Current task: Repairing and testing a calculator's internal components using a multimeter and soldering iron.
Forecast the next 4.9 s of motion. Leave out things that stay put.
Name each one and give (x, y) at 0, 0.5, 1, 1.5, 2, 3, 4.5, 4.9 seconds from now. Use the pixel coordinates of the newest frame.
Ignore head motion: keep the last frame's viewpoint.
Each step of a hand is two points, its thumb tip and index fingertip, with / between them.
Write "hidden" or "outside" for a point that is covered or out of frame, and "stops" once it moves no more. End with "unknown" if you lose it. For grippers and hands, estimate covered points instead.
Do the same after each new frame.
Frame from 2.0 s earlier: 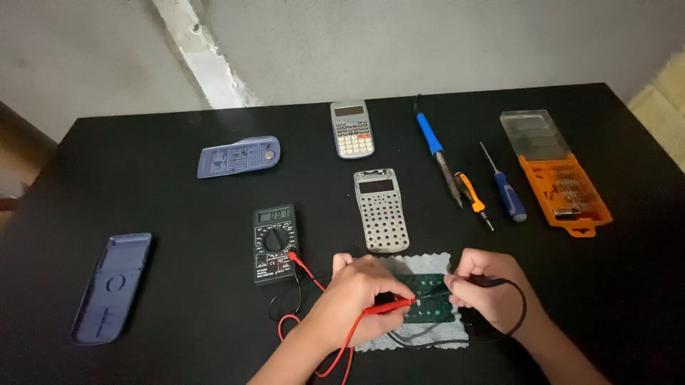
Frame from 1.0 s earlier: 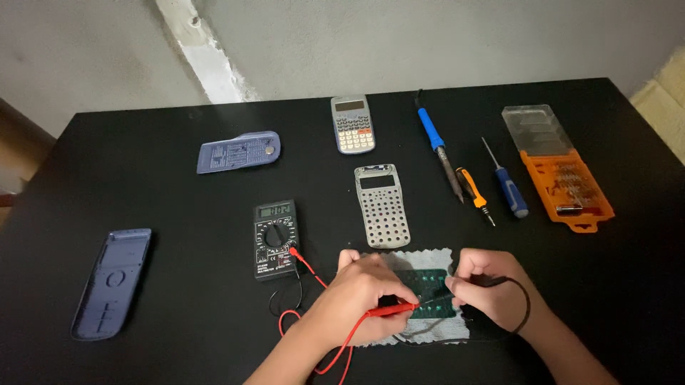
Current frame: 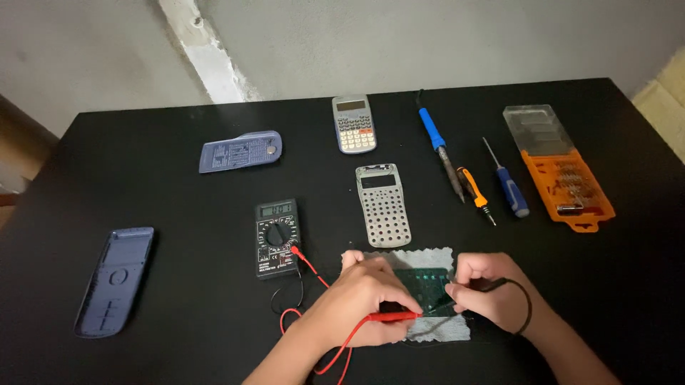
red multimeter probe: (394, 317) (394, 315) (394, 316) (395, 315) (256, 276) (217, 258) (263, 254) (263, 254)
black multimeter probe: (469, 294) (469, 294) (469, 294) (469, 288) (391, 240) (264, 263) (319, 232) (319, 232)
black digital multimeter: (277, 238) (277, 238) (277, 238) (277, 238) (277, 238) (230, 232) (226, 240) (226, 240)
green circuit board with LCD: (426, 291) (426, 291) (426, 291) (426, 291) (426, 291) (426, 291) (406, 287) (410, 289)
left hand: (403, 328)/(414, 320) (406, 326)/(413, 320) (405, 326)/(414, 320) (404, 327)/(414, 314) (275, 265)/(276, 244) (225, 264)/(204, 245) (363, 318)/(361, 247) (369, 319)/(380, 241)
right hand: (451, 294)/(466, 299) (451, 292)/(466, 297) (450, 293)/(467, 298) (451, 285)/(462, 293) (404, 275)/(376, 219) (266, 245)/(270, 253) (432, 317)/(416, 264) (436, 314)/(419, 270)

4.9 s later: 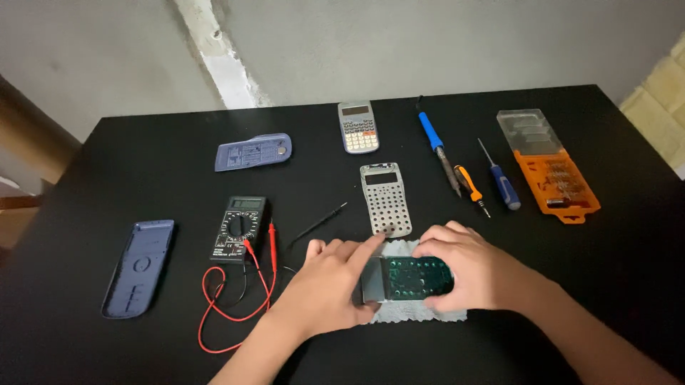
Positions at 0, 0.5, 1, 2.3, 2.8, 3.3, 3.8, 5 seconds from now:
green circuit board with LCD: (408, 278) (405, 253) (430, 285) (518, 193) (504, 187) (450, 261) (414, 286) (386, 227)
gray cleaning cloth: (409, 310) (409, 310) (409, 310) (451, 305) (471, 269) (413, 306) stops
left hand: (370, 308)/(379, 234) (362, 245)/(375, 252) (357, 285)/(371, 267) (457, 240)/(440, 255) (442, 215)/(458, 228) (403, 312)/(399, 272) (314, 285)/(369, 234) (329, 185)/(380, 180)
right hand: (433, 304)/(417, 264) (429, 242)/(411, 247) (462, 314)/(434, 259) (568, 231)/(556, 156) (554, 225)/(541, 149) (487, 301)/(469, 228) (440, 345)/(440, 262) (398, 284)/(391, 254)

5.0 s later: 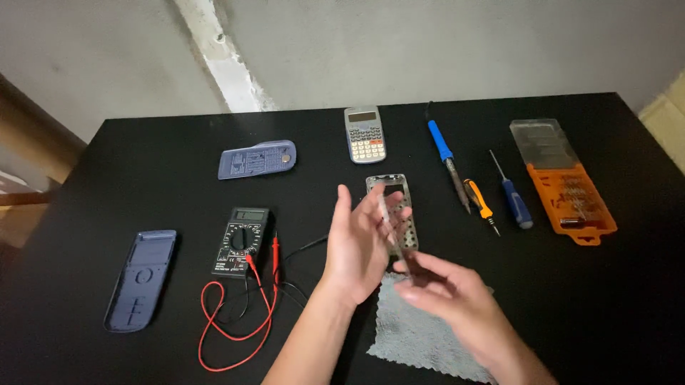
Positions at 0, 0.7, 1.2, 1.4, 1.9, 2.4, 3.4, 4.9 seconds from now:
green circuit board with LCD: (396, 235) (416, 249) (413, 247) (415, 243) (423, 242) (437, 245) (501, 264) (495, 291)
gray perforated calculator front shell: (397, 203) (397, 203) (397, 203) (397, 203) (397, 203) (397, 203) (391, 227) (433, 318)
left hand: (338, 190)/(390, 184) (355, 203)/(396, 180) (359, 213)/(401, 187) (368, 221)/(404, 194) (381, 216)/(417, 200) (376, 209)/(404, 192) (378, 208)/(397, 207) (397, 346)/(419, 265)
right hand: (407, 295)/(400, 262) (461, 262)/(414, 259) (416, 273)/(435, 223) (405, 264)/(426, 220) (415, 267)/(430, 229) (425, 265)/(445, 228) (485, 282)/(505, 246) (479, 323)/(485, 269)

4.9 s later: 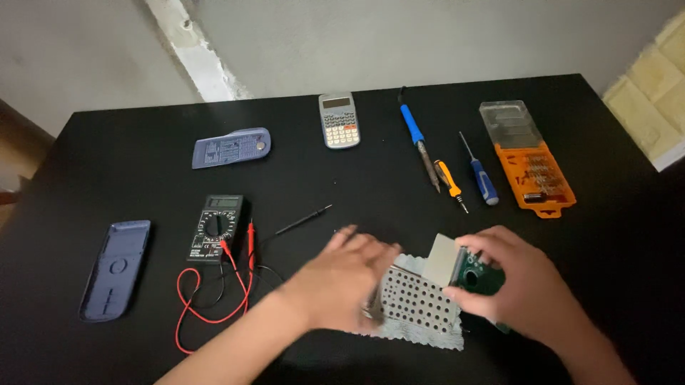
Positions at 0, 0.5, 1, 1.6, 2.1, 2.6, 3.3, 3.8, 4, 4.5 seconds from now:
green circuit board with LCD: (469, 271) (424, 292) (412, 293) (403, 292) (399, 292) (398, 292) (397, 292) (401, 295) (401, 294) (407, 296)
gray perforated calculator front shell: (409, 298) (371, 282) (367, 285) (361, 282) stops
left hand: (375, 327)/(396, 248) (349, 321)/(359, 230) (348, 319)/(370, 234) (351, 319)/(370, 234) (349, 321)/(368, 234) stops
right hand: (455, 302)/(460, 250) (418, 323)/(419, 269) (407, 323)/(410, 273) (394, 321)/(403, 267) (390, 320)/(397, 271) (387, 318)/(396, 268) (387, 320)/(398, 265) (406, 324)/(400, 280) (404, 323)/(398, 281) (445, 314)/(434, 300)

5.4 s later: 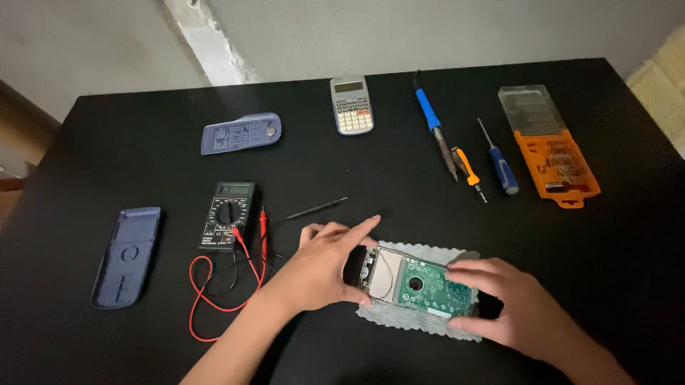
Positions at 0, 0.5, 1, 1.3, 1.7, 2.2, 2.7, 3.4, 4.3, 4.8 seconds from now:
green circuit board with LCD: (422, 287) (421, 288) (421, 286) (421, 284) (420, 284) (414, 282) (408, 283) (407, 285) (435, 281) (438, 284)
left hand: (359, 311)/(377, 222) (359, 312)/(379, 224) (360, 310)/(378, 222) (361, 307)/(382, 224) (361, 313)/(378, 228) (393, 340)/(390, 300) (402, 355)/(396, 296) (402, 342)/(373, 288) (358, 324)/(360, 303) (357, 325)/(355, 303)
right hand: (455, 331)/(449, 278) (453, 338)/(457, 268) (456, 334)/(459, 272) (458, 334)/(461, 269) (458, 333)/(459, 272) (427, 305)/(409, 272) (423, 291)/(400, 269) (418, 288)/(400, 267) (377, 306)/(372, 299) (377, 303)/(372, 295)

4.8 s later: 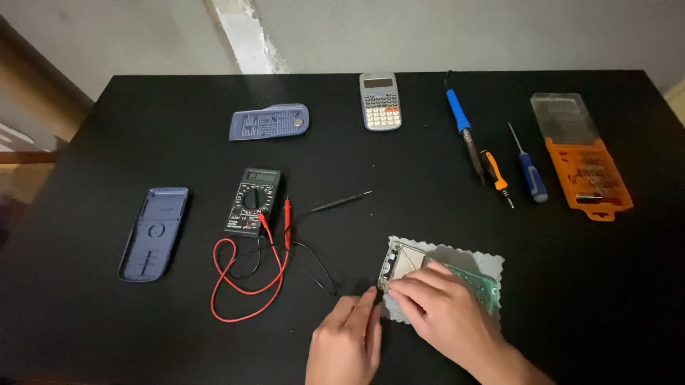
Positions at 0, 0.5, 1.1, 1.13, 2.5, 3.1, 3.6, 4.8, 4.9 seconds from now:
green circuit board with LCD: (460, 282) (459, 283) (459, 284) (459, 284) (462, 284) (429, 282) (433, 282) (444, 282) (444, 282)
left hand: (373, 316)/(372, 295) (376, 321)/(378, 294) (378, 326)/(382, 285) (378, 325)/(381, 285) (380, 302)/(376, 290) (386, 306)/(378, 285) (391, 320)/(394, 289) (417, 316)/(399, 226) (419, 318)/(396, 227)
right hand: (396, 297)/(392, 287) (395, 301)/(392, 295) (394, 296)/(395, 298) (394, 296)/(395, 298) (398, 303)/(400, 299) (431, 285)/(424, 262) (444, 300)/(439, 264) (468, 307)/(467, 254) (509, 244)/(513, 219)

